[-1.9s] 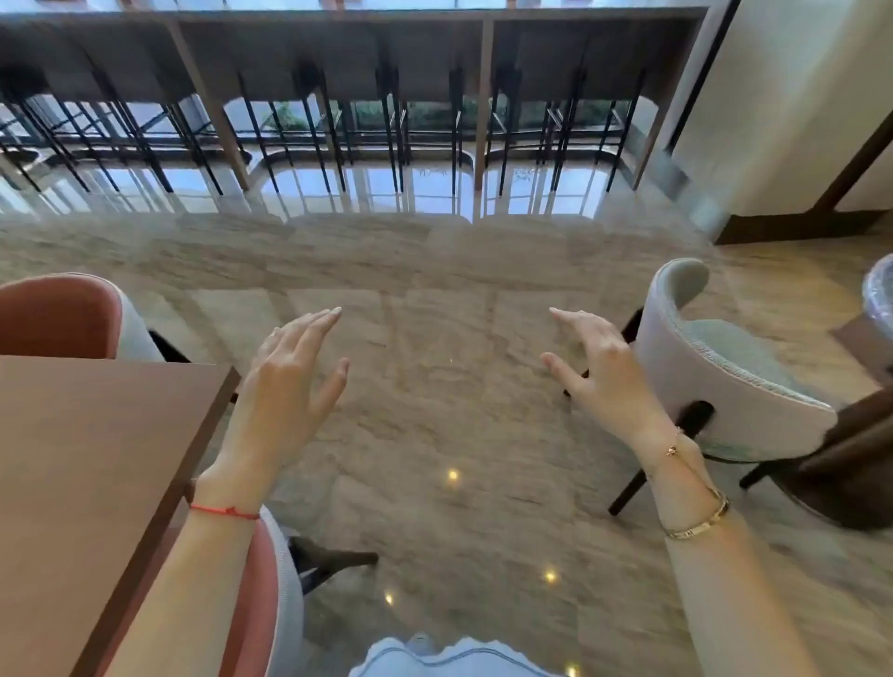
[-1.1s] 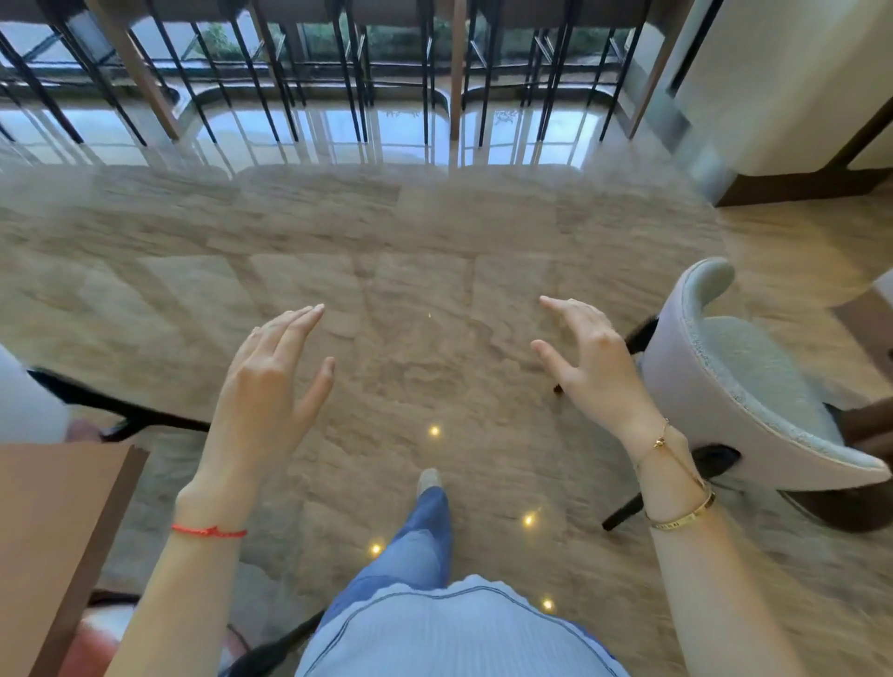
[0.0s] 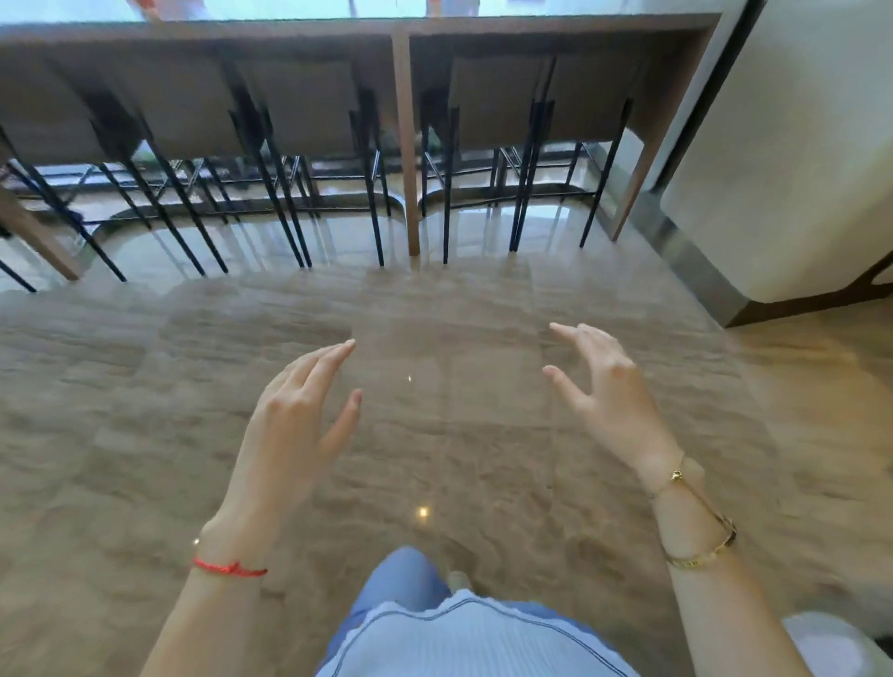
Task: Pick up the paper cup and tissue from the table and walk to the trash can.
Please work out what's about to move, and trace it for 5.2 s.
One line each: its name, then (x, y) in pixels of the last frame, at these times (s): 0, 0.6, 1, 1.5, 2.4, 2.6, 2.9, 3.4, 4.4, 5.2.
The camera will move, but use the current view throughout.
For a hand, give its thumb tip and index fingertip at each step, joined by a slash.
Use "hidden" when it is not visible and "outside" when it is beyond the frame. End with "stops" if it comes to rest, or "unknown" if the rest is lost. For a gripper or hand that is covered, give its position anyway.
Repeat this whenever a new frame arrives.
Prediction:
red paper cup: hidden outside outside outside outside outside outside outside (410, 41) (372, 144)
crumpled white tissue: hidden outside outside outside outside outside outside outside (412, 38) (324, 135)
left hand: (353, 397)/(349, 344) (415, 153)/(412, 128) (451, 85)/(449, 65) (470, 15)/(463, 3) outside outside outside outside (426, 44)/(408, 36) (382, 144)/(374, 138)
right hand: (549, 369)/(555, 329) (516, 155)/(521, 137) (531, 96)/(536, 84) (530, 20)/(531, 9) outside outside outside outside (414, 38)/(406, 37) (329, 134)/(323, 138)

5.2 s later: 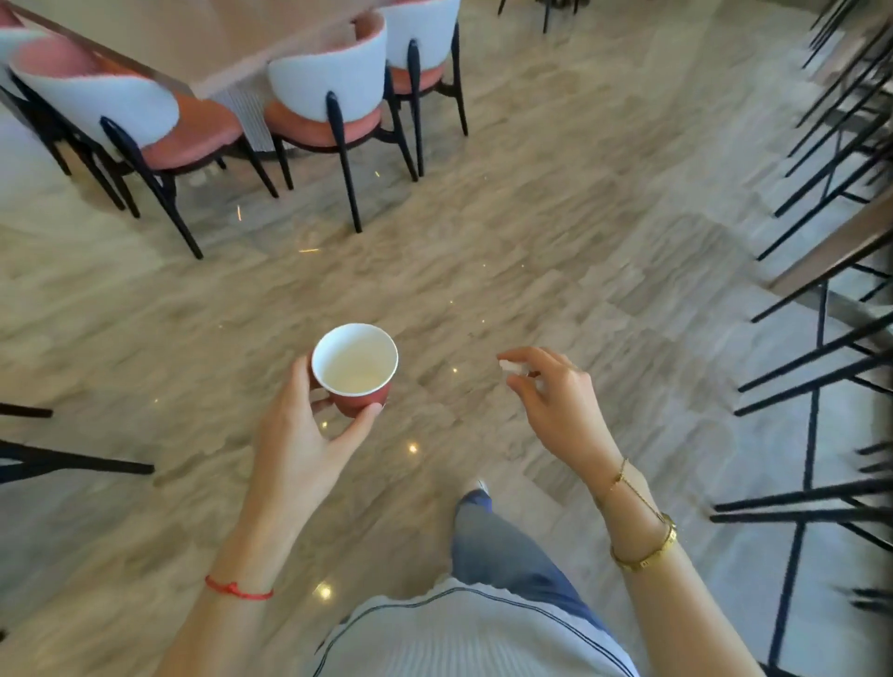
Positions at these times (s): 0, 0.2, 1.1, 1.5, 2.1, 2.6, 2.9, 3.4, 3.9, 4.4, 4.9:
red paper cup: (354, 368) (302, 306) (43, 91) outside outside outside outside outside outside outside outside
crumpled white tissue: (513, 367) (443, 301) (167, 92) (44, 28) outside outside outside outside outside outside outside
left hand: (382, 412)/(340, 362) (331, 340)/(285, 299) (81, 105)/(20, 80) outside outside outside outside outside outside outside outside
right hand: (514, 378)/(501, 361) (443, 310)/(432, 298) (170, 96)/(157, 90) (43, 30)/(32, 25) outside outside outside outside outside outside outside

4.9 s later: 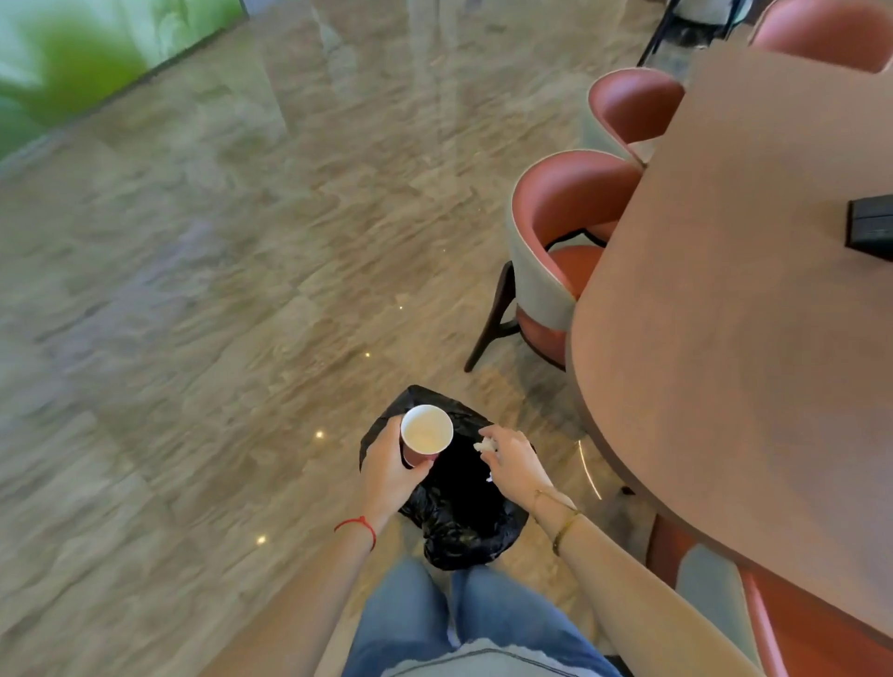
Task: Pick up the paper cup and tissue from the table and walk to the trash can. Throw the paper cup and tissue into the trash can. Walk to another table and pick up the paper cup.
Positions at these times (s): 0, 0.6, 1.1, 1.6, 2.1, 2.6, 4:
crumpled white tissue: (486, 447) (441, 477) hidden hidden hidden hidden hidden
left hand: (438, 459)/(415, 419) (401, 441)/(408, 409) (428, 452)/(444, 429) outside outside unknown
right hand: (489, 448)/(482, 429) (481, 451)/(486, 428) (552, 537)/(569, 508) outside unknown

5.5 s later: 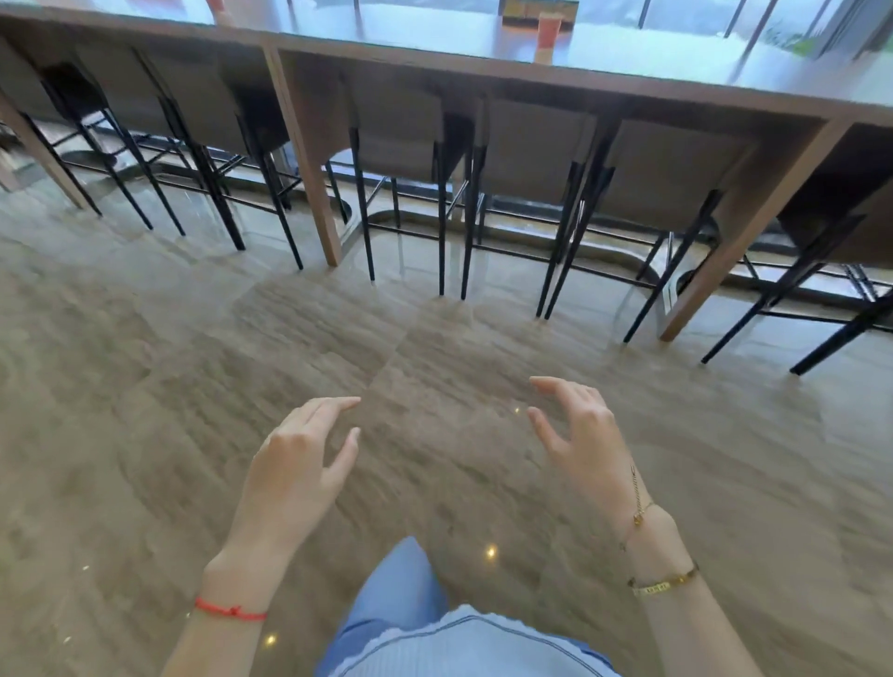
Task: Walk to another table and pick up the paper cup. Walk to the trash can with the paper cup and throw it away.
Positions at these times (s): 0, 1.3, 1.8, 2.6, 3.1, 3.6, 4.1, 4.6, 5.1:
red paper cup: (548, 31) (548, 31) (548, 31) (548, 28) (546, 18) (518, 36) (469, 81) (431, 176) (443, 362)
left hand: (351, 438)/(357, 406) (480, 70)/(482, 60) (522, 17)/outside (541, 28)/(536, 8) (514, 27)/(513, 13) (480, 56)/(475, 48) (450, 127)/(440, 119) (483, 252)/(466, 253) (596, 459)/(585, 482)
right hand: (531, 410)/(531, 381) (546, 86)/(549, 77) (562, 30)/(565, 24) (539, 39)/(554, 33) (538, 29)/(551, 21) (515, 49)/(520, 36) (477, 97)/(465, 79) (451, 194)/(427, 179) (474, 366)/(430, 365)

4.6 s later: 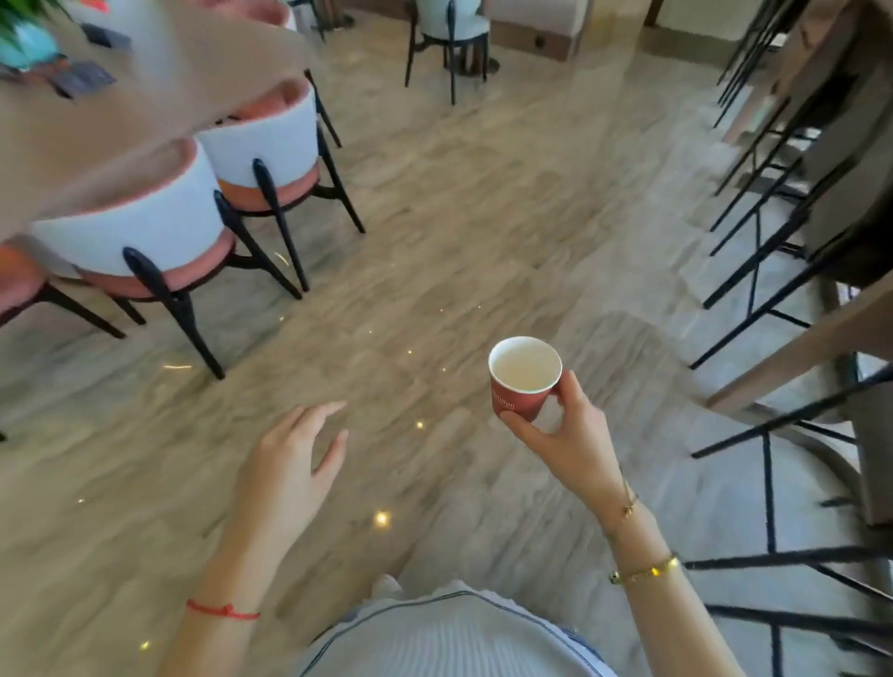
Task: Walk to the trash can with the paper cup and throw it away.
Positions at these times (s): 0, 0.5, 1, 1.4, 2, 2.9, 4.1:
red paper cup: (523, 378) (170, 354) outside outside outside outside outside
left hand: (344, 440)/(344, 412) outside outside outside outside outside outside
right hand: (503, 418)/(533, 379) (176, 398)/(192, 350) outside outside outside outside outside

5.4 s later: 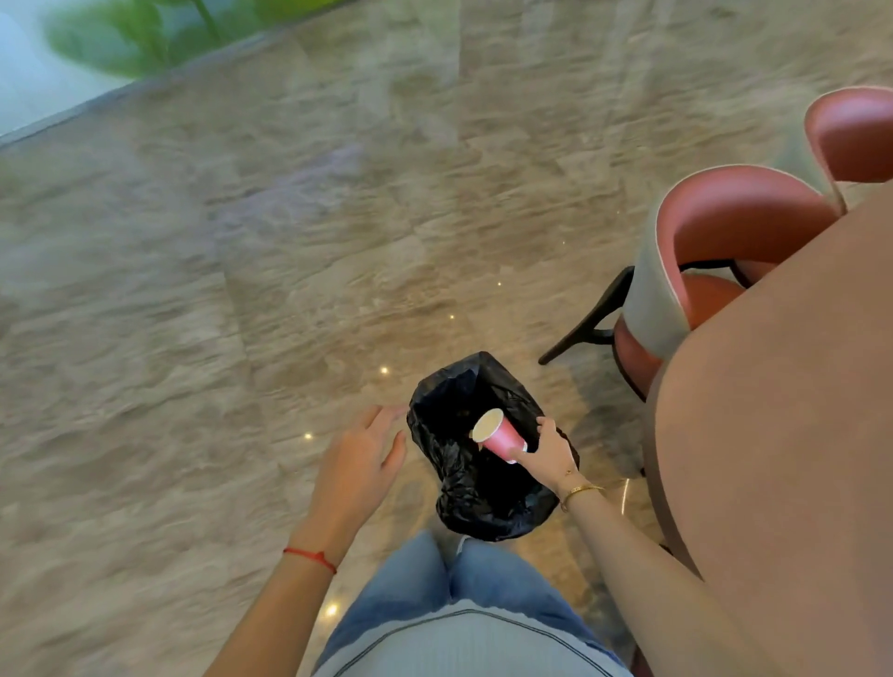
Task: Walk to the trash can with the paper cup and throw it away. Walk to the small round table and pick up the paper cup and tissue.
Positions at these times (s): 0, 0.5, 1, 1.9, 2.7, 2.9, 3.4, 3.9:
left hand: (403, 432)/(409, 409) (439, 396)/(447, 376) (440, 446)/(462, 429) outside unknown
right hand: (503, 447)/(538, 418) (562, 430)/(573, 406) (576, 572)/(611, 549) outside unknown

